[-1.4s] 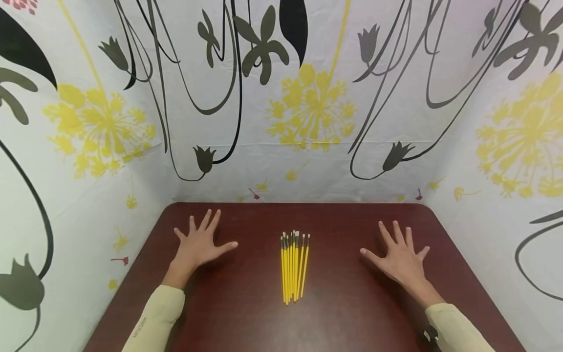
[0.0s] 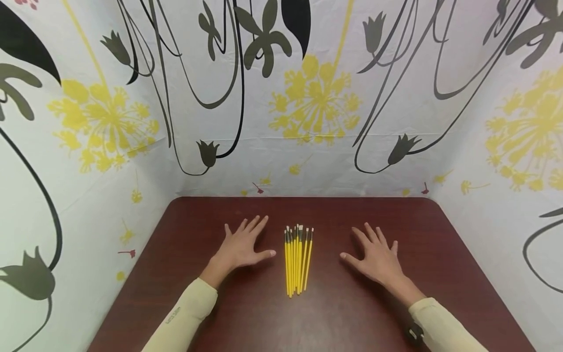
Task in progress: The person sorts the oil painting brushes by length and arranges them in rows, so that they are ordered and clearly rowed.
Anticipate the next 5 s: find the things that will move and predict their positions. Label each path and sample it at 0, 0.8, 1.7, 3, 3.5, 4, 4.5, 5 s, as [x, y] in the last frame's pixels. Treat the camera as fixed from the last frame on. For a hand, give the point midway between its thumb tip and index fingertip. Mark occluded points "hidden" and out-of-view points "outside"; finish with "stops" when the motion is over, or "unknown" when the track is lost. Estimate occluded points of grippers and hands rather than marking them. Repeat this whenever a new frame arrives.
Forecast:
left hand: [276, 235] [290, 237] [288, 242] [285, 255] [287, 256] [290, 257] [290, 257] [285, 251]
right hand: [353, 241] [332, 244] [320, 251] [317, 258] [319, 262] [317, 261] [319, 260] [319, 253]

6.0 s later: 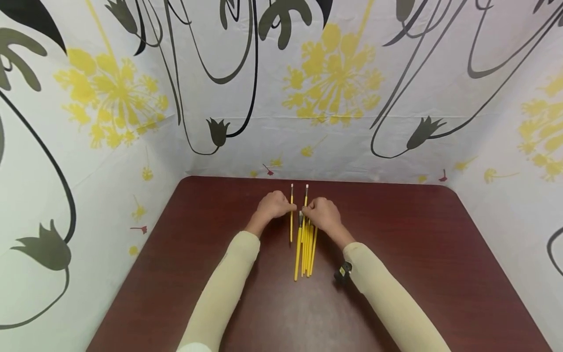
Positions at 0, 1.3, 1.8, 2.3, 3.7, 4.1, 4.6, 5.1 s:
thin yellow paintbrush: [291, 213] [281, 201] stops
thin yellow paintbrush: [304, 213] [292, 200] stops
left hand: [294, 210] [286, 198] [287, 197] [286, 197] [284, 198] [285, 197] [288, 198] [303, 215]
right hand: [314, 213] [301, 199] [297, 200] [296, 199] [295, 202] [295, 198] [300, 201] [318, 216]

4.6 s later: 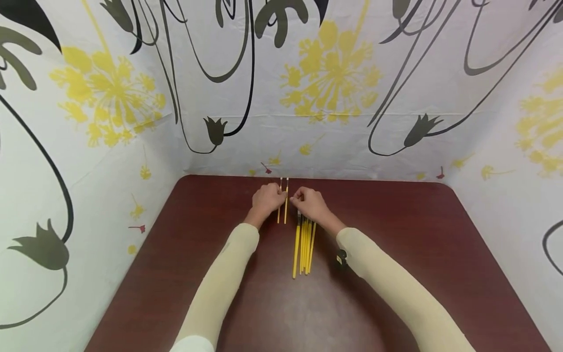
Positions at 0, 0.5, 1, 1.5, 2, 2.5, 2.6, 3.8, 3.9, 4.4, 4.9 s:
thin yellow paintbrush: hidden hidden hidden hidden hidden hidden hidden [297, 250] [297, 250] [300, 243] [301, 235]
thin yellow paintbrush: hidden hidden [313, 241] [313, 241] [314, 244] [315, 248] [315, 249] [319, 250] [319, 251] [321, 251] [321, 245]
left hand: [286, 197] [301, 213] [306, 226] [307, 227] [306, 227] [304, 227] [305, 226] [312, 229] [312, 229] [315, 230] [308, 223]
right hand: [298, 200] [316, 215] [323, 224] [324, 228] [324, 231] [326, 235] [325, 235] [326, 236] [326, 236] [325, 237] [330, 230]

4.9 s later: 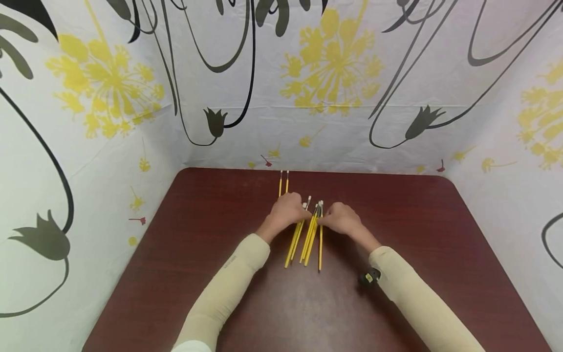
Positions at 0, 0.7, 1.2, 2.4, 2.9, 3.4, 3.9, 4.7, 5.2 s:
thin yellow paintbrush: [301, 228] [276, 209] [270, 194] stops
thin yellow paintbrush: [321, 238] [316, 216] [306, 203] [294, 193] stops
left hand: [308, 216] [282, 200] [273, 186] [276, 184] [277, 184] [276, 183] [276, 183] [275, 180] [294, 190]
right hand: [330, 223] [326, 206] [316, 193] [303, 182] [303, 185] [300, 185] [300, 186] [310, 192] [323, 210]

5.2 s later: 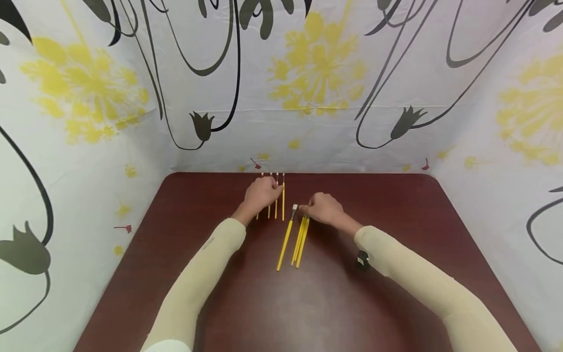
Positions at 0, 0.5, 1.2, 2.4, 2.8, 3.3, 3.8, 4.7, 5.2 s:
medium yellow paintbrush: [298, 236] [298, 236] [298, 236] [302, 237] [302, 237] [301, 237] [298, 229] [261, 200] [247, 194]
medium yellow paintbrush: hidden hidden [302, 238] [306, 239] [307, 238] [307, 237] [309, 230] [297, 198] [289, 195]
left hand: [284, 192] [302, 222] [304, 236] [303, 241] [303, 243] [306, 243] [300, 237] [262, 208] [251, 201]
right hand: [313, 211] [311, 219] [312, 229] [319, 229] [316, 229] [315, 228] [315, 227] [308, 198] [298, 194]

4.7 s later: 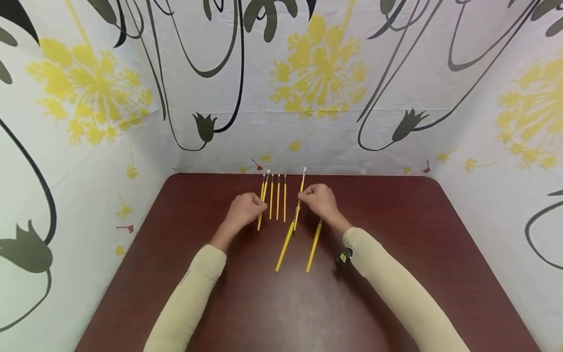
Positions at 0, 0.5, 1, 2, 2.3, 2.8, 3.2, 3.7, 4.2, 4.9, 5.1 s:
medium yellow paintbrush: [263, 200] [250, 195] [250, 193] [257, 194] stops
left hand: [264, 209] [252, 202] [255, 199] [259, 200] [259, 200] [258, 197] [269, 193] [288, 195] [293, 217] [295, 232] [295, 234]
right hand: [310, 199] [299, 195] [297, 195] [300, 195] [300, 195] [300, 195] [304, 199] [316, 208] [326, 226] [325, 234] [325, 235]

